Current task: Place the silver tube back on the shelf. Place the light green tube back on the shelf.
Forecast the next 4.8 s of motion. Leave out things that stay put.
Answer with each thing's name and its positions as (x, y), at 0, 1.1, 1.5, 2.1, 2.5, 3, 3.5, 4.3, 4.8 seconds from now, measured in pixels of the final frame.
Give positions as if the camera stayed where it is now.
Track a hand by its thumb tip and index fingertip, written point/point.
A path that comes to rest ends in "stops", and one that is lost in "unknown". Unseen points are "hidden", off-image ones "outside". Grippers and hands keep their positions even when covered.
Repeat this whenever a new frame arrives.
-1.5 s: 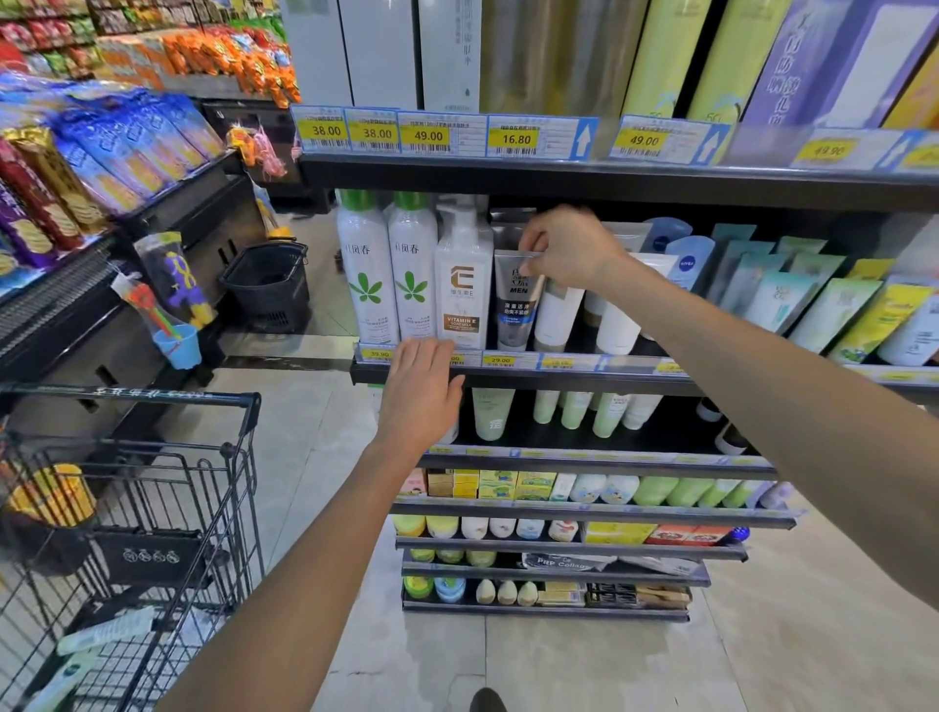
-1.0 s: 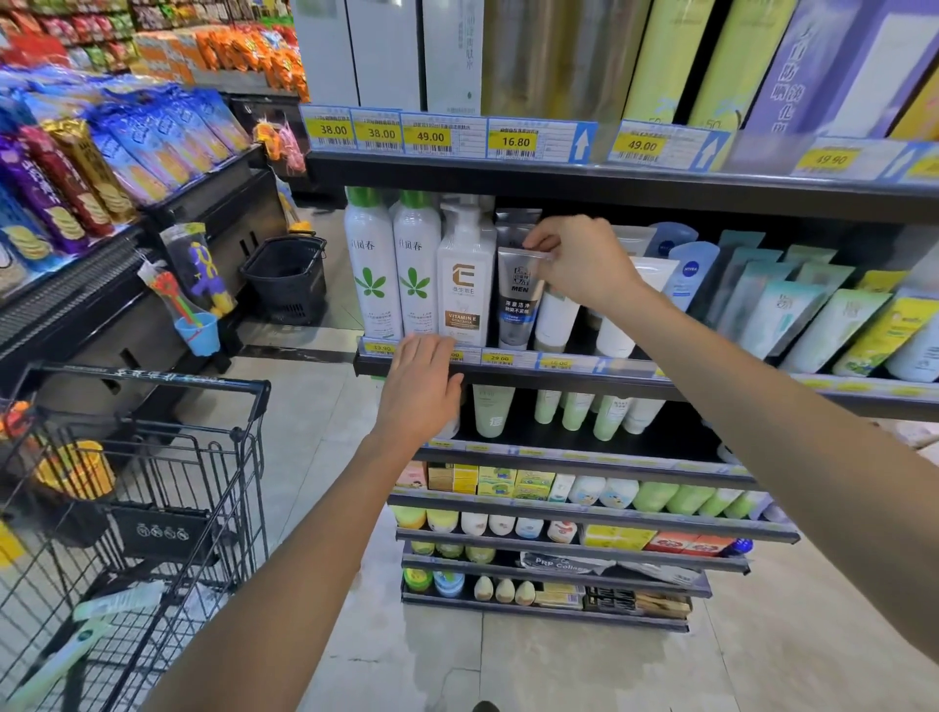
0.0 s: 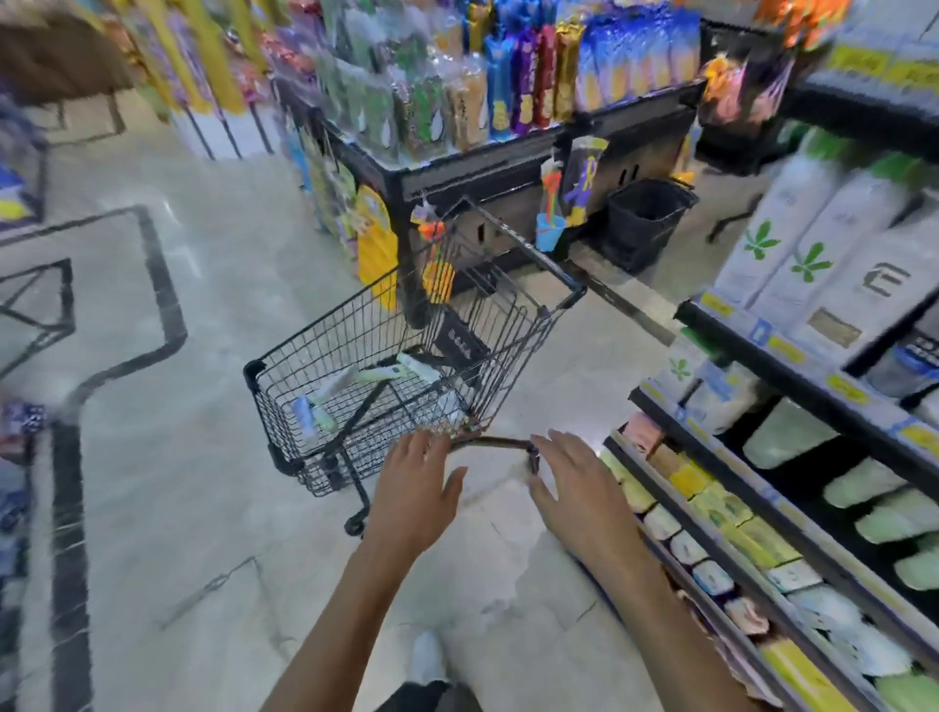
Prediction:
light green tube: (323, 418) (323, 418) (323, 418) (323, 418) (319, 420) (332, 410) (324, 309) (424, 321) (554, 425)
light green tube: (380, 374) (380, 374) (380, 374) (380, 374) (378, 385) (390, 375) (386, 291) (464, 342) (593, 477)
left hand: (459, 467)/(443, 436) (334, 352)/(320, 349) (322, 370)/(317, 376) (324, 410)/(314, 416) (328, 415)/(313, 414) (342, 403)/(340, 409) (336, 316)/(320, 304) (411, 335)/(423, 319) (538, 450)/(558, 425)
right hand: (531, 473)/(536, 436) (387, 333)/(388, 325) (364, 340)/(364, 335) (381, 370)/(377, 362) (383, 384)/(383, 375) (391, 374)/(392, 367) (380, 275)/(381, 276) (447, 318)/(460, 319) (588, 451)/(600, 448)

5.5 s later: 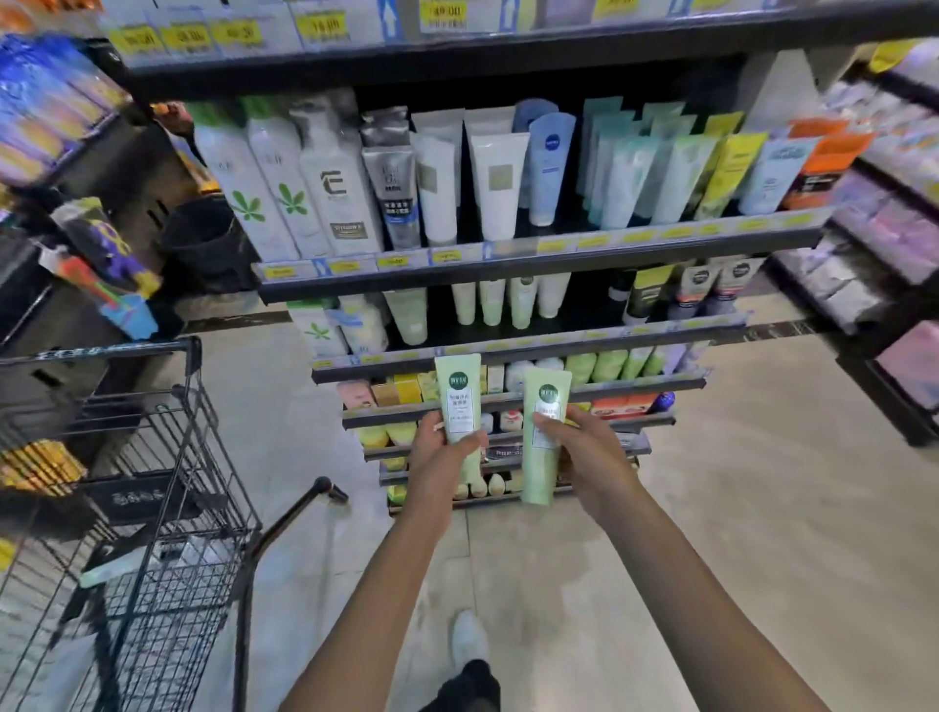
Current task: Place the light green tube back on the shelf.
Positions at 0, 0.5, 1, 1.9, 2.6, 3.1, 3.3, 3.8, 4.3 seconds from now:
light green tube: (461, 414) (464, 345) (463, 306) stops
light green tube: (543, 435) (530, 380) (525, 356) (530, 349) (506, 303) (499, 308) stops
left hand: (487, 435)/(465, 414) (480, 359)/(463, 347) (477, 314)/(462, 308) (478, 325)/(460, 319) (451, 358)/(447, 343) (442, 365)/(444, 343) (445, 365)/(445, 344) (449, 369)/(441, 339) (396, 438)/(374, 422)
right hand: (532, 419)/(532, 412) (512, 369)/(517, 366) (510, 347)/(516, 345) (512, 339)/(528, 339) (494, 292)/(511, 294) (486, 307)/(504, 309) (485, 309)/(502, 309) (498, 321)/(515, 309) (451, 413)/(452, 391)

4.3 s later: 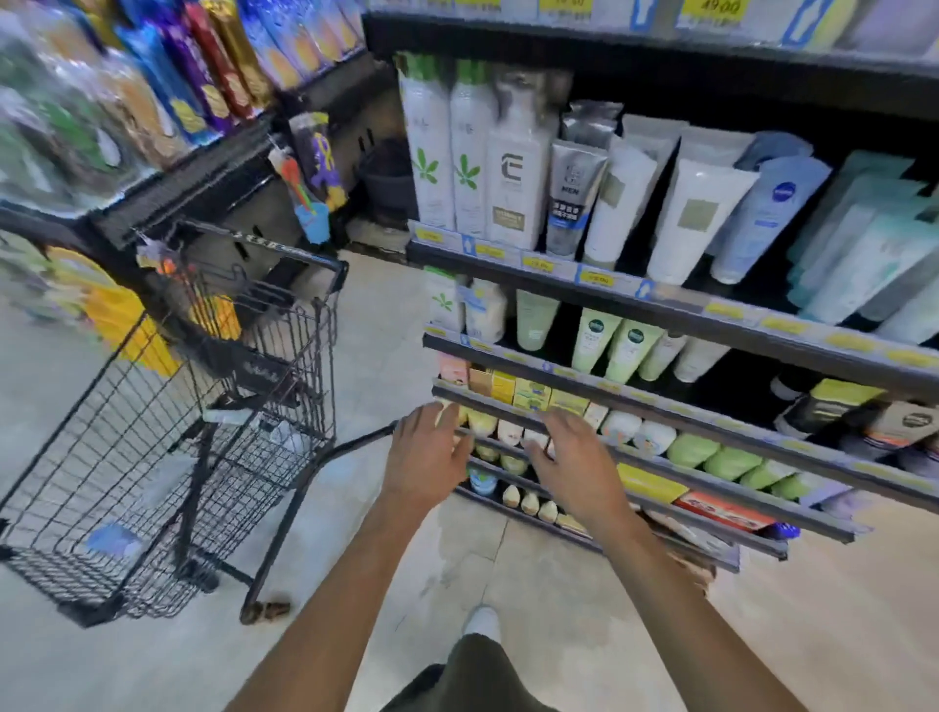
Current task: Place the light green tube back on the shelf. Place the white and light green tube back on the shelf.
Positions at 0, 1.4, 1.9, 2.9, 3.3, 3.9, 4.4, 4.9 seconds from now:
light green tube: (227, 415) (227, 415) (227, 415) (206, 416) (197, 409) (122, 320) (135, 333) (270, 381)
white tube: (166, 479) (166, 479) (166, 479) (169, 470) (164, 472) (74, 369) (78, 362) (228, 373)
left hand: (465, 437)/(452, 411) (98, 453)/(73, 451) (103, 433)/(89, 440) (166, 479)/(152, 481) (170, 465)/(164, 476) (75, 362)/(68, 363) (82, 372)/(71, 349) (222, 403)/(231, 363)
right hand: (527, 440)/(539, 417) (197, 421)/(203, 404) (134, 372)/(143, 366) (234, 420)/(216, 408) (209, 411)/(206, 407) (121, 317)/(132, 322) (144, 326)/(153, 325) (279, 394)/(290, 375)

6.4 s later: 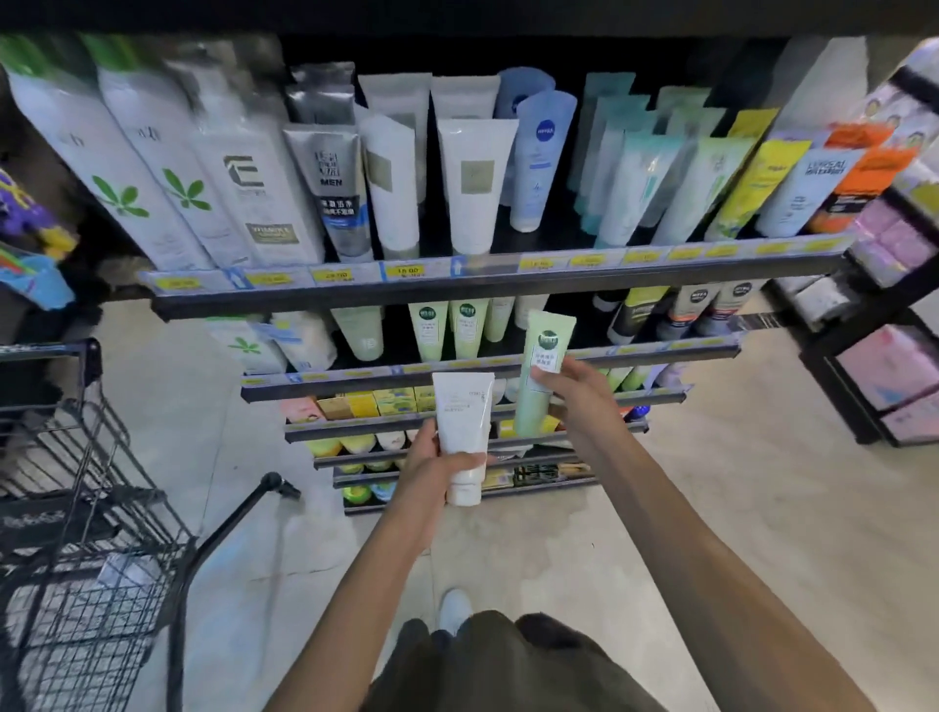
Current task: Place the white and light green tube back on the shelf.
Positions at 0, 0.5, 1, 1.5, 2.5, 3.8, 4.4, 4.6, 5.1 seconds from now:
light green tube: (541, 371) (522, 323) (505, 325) stops
white tube: (464, 435) (460, 421) (457, 433) (460, 444) (560, 378) (549, 313) stops
left hand: (487, 465)/(469, 425) (488, 446)/(462, 407) (482, 460)/(454, 417) (487, 471)/(459, 425) (594, 402)/(548, 371) (567, 333)/(536, 322) (557, 334)/(521, 323) (558, 340)/(523, 325) (567, 384)/(530, 364)
right hand: (531, 372)/(533, 360) (516, 334)/(520, 313) (499, 337)/(501, 317) (502, 337)/(505, 317) (608, 378)/(595, 346) (607, 381)/(593, 346) (606, 383)/(595, 347) (608, 383)/(594, 346) (600, 391)/(596, 363)

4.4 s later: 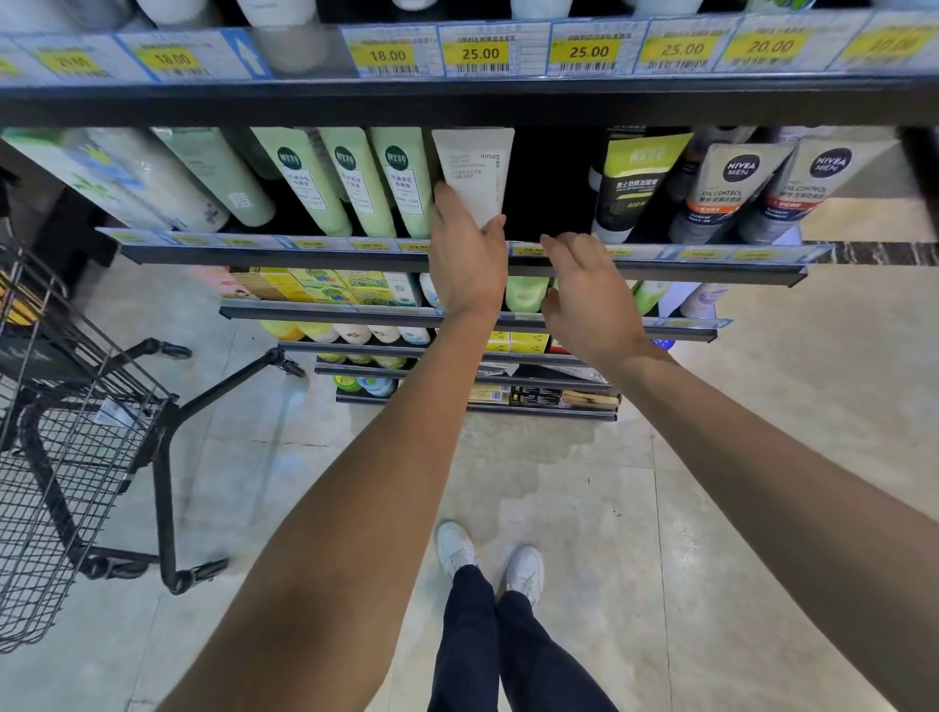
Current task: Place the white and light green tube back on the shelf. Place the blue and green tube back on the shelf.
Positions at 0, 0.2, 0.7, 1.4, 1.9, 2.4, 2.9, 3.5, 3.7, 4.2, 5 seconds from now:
green and black tube: (114, 413) (114, 413) (114, 413) (114, 413) (114, 413) (114, 413) (114, 413) (114, 413) (111, 412) (49, 433) outside
left hand: (496, 215)/(446, 192) (495, 224)/(445, 195) (460, 286)/(418, 250) outside outside outside outside outside outside outside outside
right hand: (561, 298)/(556, 242) (562, 297)/(555, 241) (515, 304)/(534, 263) (12, 531)/(40, 467) outside outside outside (71, 433)/(84, 414) (97, 436)/(103, 409) (25, 440)/(35, 433) outside

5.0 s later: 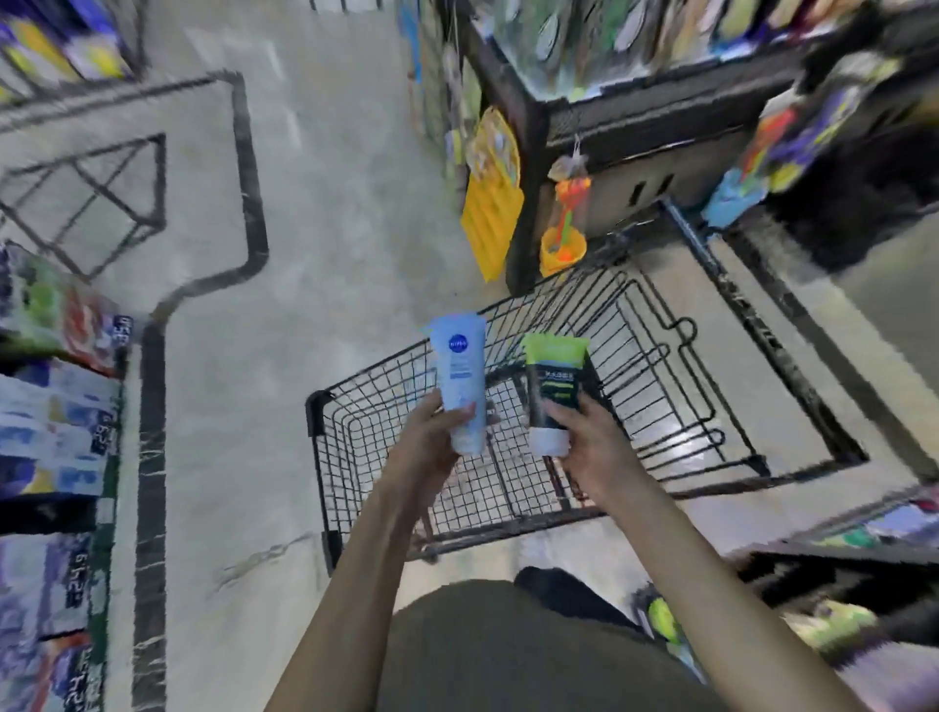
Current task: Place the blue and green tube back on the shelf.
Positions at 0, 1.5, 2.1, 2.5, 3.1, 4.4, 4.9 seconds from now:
blue Nivea tube: (461, 382) outside outside outside outside outside outside
green and black tube: (553, 393) outside outside outside outside outside outside
left hand: (477, 412)/(477, 393) outside unknown
right hand: (538, 408)/(535, 390) outside unknown

